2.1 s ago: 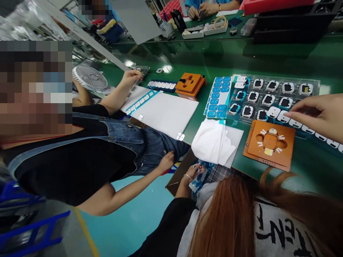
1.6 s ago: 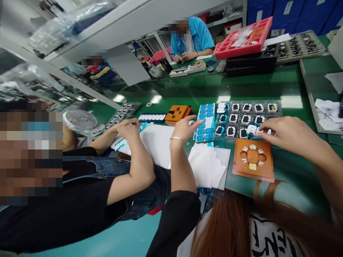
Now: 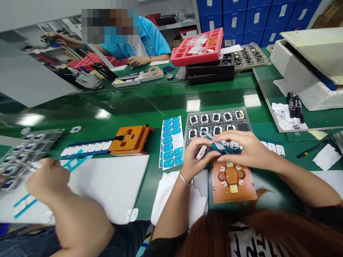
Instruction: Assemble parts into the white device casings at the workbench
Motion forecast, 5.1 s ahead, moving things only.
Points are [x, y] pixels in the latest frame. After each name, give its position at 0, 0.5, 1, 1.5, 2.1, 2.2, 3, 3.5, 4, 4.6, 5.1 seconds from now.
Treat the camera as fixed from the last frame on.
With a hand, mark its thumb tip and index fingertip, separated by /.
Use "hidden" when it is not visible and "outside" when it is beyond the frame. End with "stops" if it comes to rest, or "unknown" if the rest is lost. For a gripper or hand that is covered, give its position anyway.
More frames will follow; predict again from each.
white device casing: [202, 152] [204, 155] [207, 155] [202, 153] [200, 151] [200, 151] [198, 148] [202, 152] [199, 150] [201, 150] [205, 142]
white cover plate with holes: [220, 146] [221, 148] [219, 147] [228, 137] [231, 128] [228, 130] [216, 143] [223, 146] [217, 142] [226, 132] [229, 136]
clear blue backing film with a white plate: [221, 144] [224, 147] [221, 147] [223, 146] [194, 134] [194, 144] [185, 134] stops
left hand: [220, 154]/[212, 144] [218, 155]/[213, 141] [220, 155]/[216, 141] [218, 153]/[213, 141] [192, 132]/[185, 123] [192, 132]/[185, 123] [216, 147]/[213, 138] [221, 150]/[220, 145] [215, 143]/[209, 141] [202, 144]/[204, 143] [204, 148]/[204, 133]
right hand: [217, 159]/[213, 144] [217, 155]/[215, 141] [225, 143]/[220, 135] [231, 133]/[228, 130] [235, 126]/[232, 122] [234, 129]/[232, 125] [228, 150]/[221, 148] [223, 150]/[222, 145] [221, 149]/[220, 143] [226, 138]/[227, 132] [230, 143]/[230, 135]

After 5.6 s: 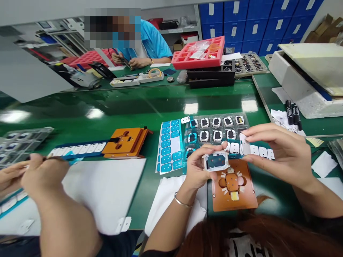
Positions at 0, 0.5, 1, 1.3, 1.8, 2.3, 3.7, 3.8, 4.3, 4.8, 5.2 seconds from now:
white device casing: [216, 161] [219, 163] [219, 164] [218, 162] [219, 152] [217, 150] [225, 158] [225, 159] [225, 159] [226, 160] [226, 161]
white cover plate with holes: [244, 144] [232, 178] [227, 184] [237, 171] [236, 152] [231, 150] [229, 157] [229, 158] stops
left hand: [216, 181]/[213, 153] [223, 184]/[217, 153] [221, 183]/[219, 152] [219, 178]/[214, 149] [218, 155]/[219, 142] [219, 153]/[217, 141] [225, 166]/[219, 147] [225, 167]/[219, 148] [223, 168]/[218, 148] [226, 171]/[219, 151] [225, 173]/[218, 152]
right hand: [243, 158]/[246, 145] [235, 186]/[235, 179] [233, 186]/[228, 185] [237, 180]/[237, 164] [237, 159]/[236, 149] [232, 153]/[231, 144] [233, 165]/[232, 160] [232, 166]/[232, 161] [232, 165]/[230, 161] [232, 165]/[231, 163] [233, 166]/[231, 165]

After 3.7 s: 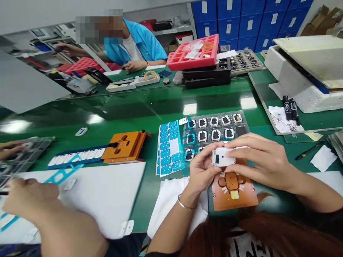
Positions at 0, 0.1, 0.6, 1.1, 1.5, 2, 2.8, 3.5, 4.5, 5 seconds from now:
left hand: [222, 166]/[215, 147] [222, 167]/[215, 148] [220, 168]/[215, 148] [222, 171]/[215, 151] [222, 173]/[214, 152] [222, 174]/[215, 154] [222, 179]/[215, 155] stops

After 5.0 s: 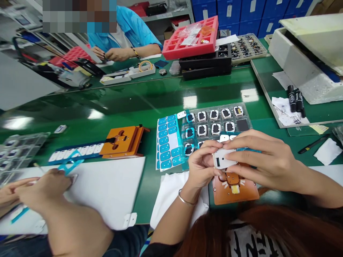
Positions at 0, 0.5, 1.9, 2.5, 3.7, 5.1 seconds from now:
white device casing: [223, 159] [224, 160] [220, 161] [219, 164] [219, 165] [220, 155]
white cover plate with holes: [226, 158] [226, 159] [221, 160] [220, 164] [220, 165] [221, 154]
left hand: [223, 176]/[215, 152] [225, 178]/[215, 152] [213, 176]/[207, 152] [211, 182]/[205, 156] [211, 184]/[204, 157] [225, 172]/[212, 144]
right hand: [231, 162]/[229, 163] [231, 162]/[228, 165] [233, 167]/[227, 159] [231, 167]/[228, 158] [232, 172]/[228, 162] [248, 168]/[227, 170]

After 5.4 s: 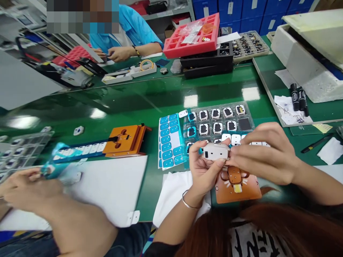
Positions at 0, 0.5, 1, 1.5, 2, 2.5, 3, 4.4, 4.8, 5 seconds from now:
white device casing: [216, 153] [219, 161] [222, 165] [224, 166] [228, 168] [217, 167] [223, 172] [221, 175] stops
white cover plate with holes: [217, 152] [220, 160] [223, 164] [225, 165] [228, 168] [217, 167] [224, 172] [222, 175] stops
left hand: [224, 160]/[208, 144] [226, 168]/[207, 162] [230, 168]/[211, 172] [230, 171]/[216, 162] [232, 173]/[221, 164] [225, 172]/[205, 166] [236, 179]/[219, 165] [241, 187]/[220, 172] [242, 192]/[222, 173] [240, 189]/[222, 173]
right hand: [234, 160]/[235, 162] [234, 156]/[227, 157] [234, 160]/[231, 162] [232, 162]/[232, 165] [229, 163]/[236, 168] [230, 165]/[219, 163] [228, 167]/[222, 166] [228, 172]/[218, 169] [228, 171]/[221, 171] [228, 170]/[222, 169]

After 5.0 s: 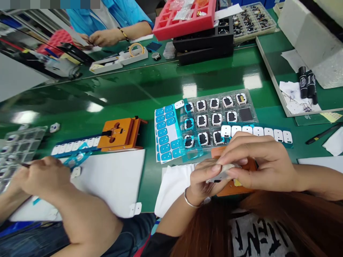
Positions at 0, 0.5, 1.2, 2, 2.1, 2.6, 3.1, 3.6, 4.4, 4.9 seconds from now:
white device casing: [220, 173] [221, 172] [222, 172] [224, 170] [222, 170] [222, 170] [228, 165] [225, 168] [227, 168] [228, 172]
white cover plate with holes: [221, 173] [222, 172] [223, 173] [224, 171] [223, 171] [223, 171] [228, 166] [226, 168] [227, 168] [228, 172]
right hand: [227, 168]/[220, 168] [229, 167]/[220, 167] [228, 167]/[222, 166] [231, 170]/[223, 168] [231, 167]/[221, 166] [229, 165]/[221, 165] [225, 171]/[223, 158] [236, 168]/[218, 154] [239, 177]/[220, 155] [230, 161]/[225, 155]

